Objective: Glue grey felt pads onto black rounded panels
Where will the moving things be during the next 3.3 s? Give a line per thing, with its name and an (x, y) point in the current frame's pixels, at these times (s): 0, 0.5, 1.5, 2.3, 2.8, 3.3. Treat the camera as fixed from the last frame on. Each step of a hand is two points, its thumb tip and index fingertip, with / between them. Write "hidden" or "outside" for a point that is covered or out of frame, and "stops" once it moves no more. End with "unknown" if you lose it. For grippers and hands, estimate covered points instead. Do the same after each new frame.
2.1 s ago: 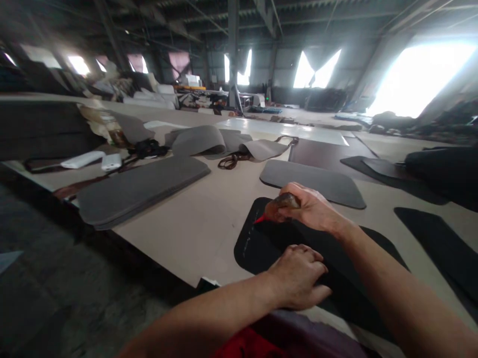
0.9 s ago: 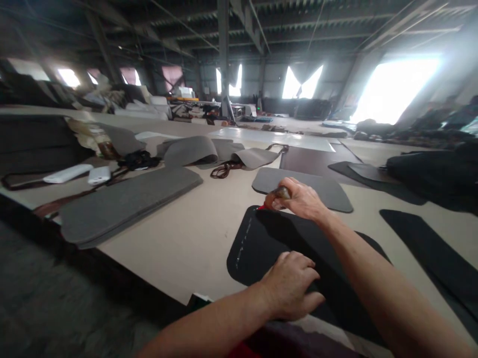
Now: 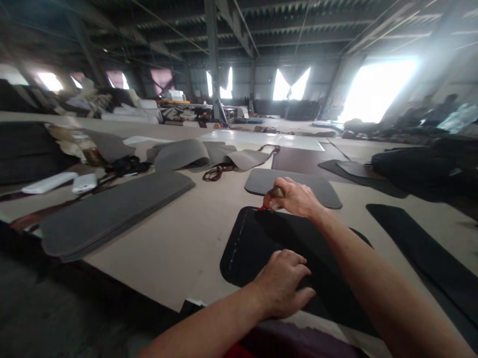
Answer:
glue bottle with red nozzle: (274, 199) (335, 210) (460, 282) outside (362, 302) (283, 271)
left hand: (316, 297)/(312, 277) (314, 295)/(314, 277) (313, 288)/(315, 277) (317, 291)/(308, 279) (233, 246)/(237, 242) (219, 258)/(228, 254)
right hand: (274, 200)/(277, 193) (335, 212)/(338, 202) (465, 288)/(466, 272) outside (372, 312)/(369, 290) (288, 279)/(289, 262)

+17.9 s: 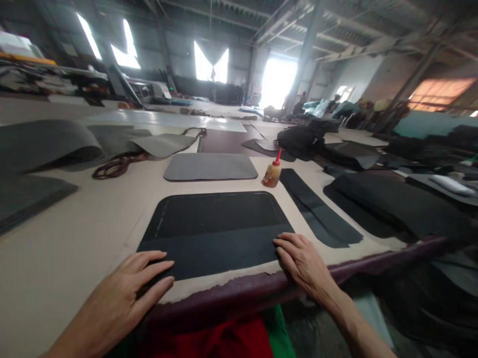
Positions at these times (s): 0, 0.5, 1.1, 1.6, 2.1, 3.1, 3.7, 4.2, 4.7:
glue bottle with red nozzle: (273, 174) (273, 174) (271, 169) (225, 219) (183, 245) (154, 253) (140, 257) (146, 254) (149, 250)
right hand: (280, 249)/(272, 243) (285, 193)/(288, 184) (263, 177)/(272, 174) (229, 234)/(229, 209) (181, 246)/(188, 227) (159, 252)/(156, 246) (145, 253)/(142, 251) (146, 252)/(147, 248) (148, 250)/(147, 247)

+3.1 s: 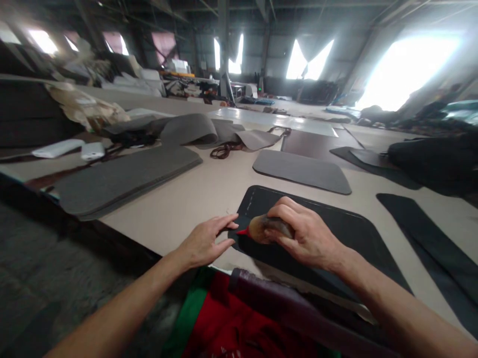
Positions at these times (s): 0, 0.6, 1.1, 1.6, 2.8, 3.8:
glue bottle with red nozzle: (267, 229) (259, 227) (263, 227) (267, 225) (445, 285) outside
right hand: (272, 230)/(270, 225) (263, 226)/(262, 224) (265, 226)/(266, 223) (267, 225)/(267, 222) (444, 279)/(443, 274) outside

